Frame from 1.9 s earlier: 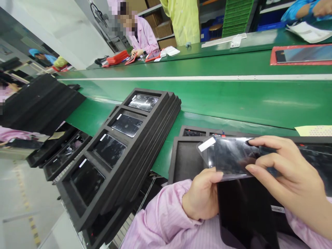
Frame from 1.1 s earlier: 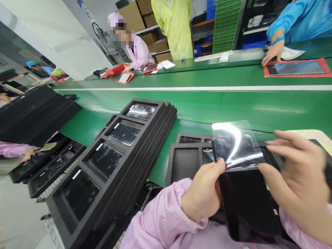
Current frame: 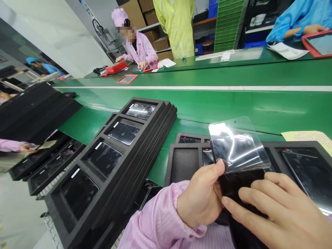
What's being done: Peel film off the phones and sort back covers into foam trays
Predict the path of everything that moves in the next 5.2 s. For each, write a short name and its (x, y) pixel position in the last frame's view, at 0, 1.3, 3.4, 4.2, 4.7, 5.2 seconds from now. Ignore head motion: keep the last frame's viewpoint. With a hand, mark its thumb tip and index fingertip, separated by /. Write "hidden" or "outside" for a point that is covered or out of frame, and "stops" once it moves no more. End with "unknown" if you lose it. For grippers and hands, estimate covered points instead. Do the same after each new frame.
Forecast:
black phone with barcode label: (243, 188) (246, 188) hidden (247, 172) (253, 185) (253, 185)
clear protective film: (238, 145) (240, 147) hidden (247, 172) (252, 184) (253, 185)
right hand: (259, 212)/(225, 201) (258, 223)/(230, 216) (331, 154)/(329, 156) unknown

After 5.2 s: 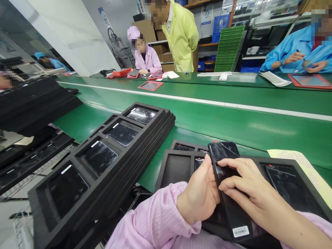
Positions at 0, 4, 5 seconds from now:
phone with gold camera rings: (292, 190) (296, 185) (287, 201)
black four-slot foam tray: (241, 197) (241, 197) (232, 190)
right hand: (229, 184)/(222, 193) (305, 198)/(296, 184) (328, 217)/(305, 208)

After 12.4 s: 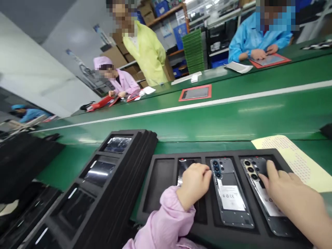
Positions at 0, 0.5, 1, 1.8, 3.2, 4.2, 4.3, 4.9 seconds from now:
phone with gold camera rings: (269, 194) (251, 194) (230, 195) (248, 223) (248, 231) (241, 210) stops
phone with blue camera rings: (231, 192) hidden hidden (250, 241) outside (242, 224) stops
left hand: (209, 173)/(210, 174) (234, 172)/(214, 157) (214, 169)/(223, 177) outside/(241, 222) outside/(246, 234) (251, 244)/(238, 211) (250, 242)/(238, 209) (253, 247)/(239, 212)

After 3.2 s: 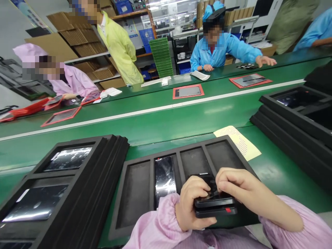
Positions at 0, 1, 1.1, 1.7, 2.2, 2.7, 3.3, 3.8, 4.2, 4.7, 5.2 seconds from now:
phone with gold camera rings: (213, 197) (207, 183) (206, 182) (207, 183) (209, 188) (213, 194) (200, 184) (200, 188) (200, 182) (208, 171) (212, 199)
phone with blue camera rings: (216, 211) (208, 192) (207, 191) (208, 192) (212, 199) (218, 211) (195, 186) (196, 190) (196, 184) (210, 179) (213, 209)
left hand: (218, 231)/(210, 197) (213, 201)/(205, 183) (213, 200)/(204, 182) (214, 202)/(205, 184) (220, 222)/(204, 186) (222, 245)/(206, 197) (182, 151)/(196, 155) (187, 148)/(195, 155) (185, 151)/(195, 157) (207, 190)/(204, 171) (211, 199)/(214, 195)
right hand: (216, 181)/(226, 195) (214, 181)/(220, 186) (214, 179)/(222, 186) (216, 182)/(220, 186) (224, 192)/(215, 185) (220, 185)/(207, 183) (198, 198)/(196, 165) (198, 186)/(194, 161) (210, 189)/(190, 194) (212, 182)/(211, 177) (225, 212)/(217, 198)

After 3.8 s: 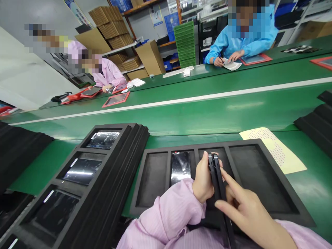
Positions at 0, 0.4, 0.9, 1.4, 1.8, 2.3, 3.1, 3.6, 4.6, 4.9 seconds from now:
phone with gold camera rings: (222, 194) (221, 187) (236, 180) (239, 213) (242, 220) (242, 225) (244, 218) (224, 189) (223, 176) (224, 177)
phone with blue camera rings: (216, 195) (215, 187) (238, 189) (241, 226) (245, 241) (246, 248) (251, 239) (220, 191) (218, 176) (219, 178)
left hand: (209, 147)/(217, 156) (205, 148)/(216, 157) (234, 202)/(229, 177) (236, 211)/(239, 208) (240, 220)/(241, 216) (236, 219)/(241, 221) (231, 216)/(238, 208) (225, 175)/(224, 179) (220, 156)/(211, 166) (221, 155)/(211, 164)
right hand: (221, 192)/(217, 163) (235, 199)/(209, 197) (242, 195)/(238, 186) (261, 239)/(248, 216) outside/(252, 227) outside/(253, 232) (261, 244)/(251, 225) (227, 198)/(232, 205) (216, 155)/(225, 170) (217, 154)/(224, 170)

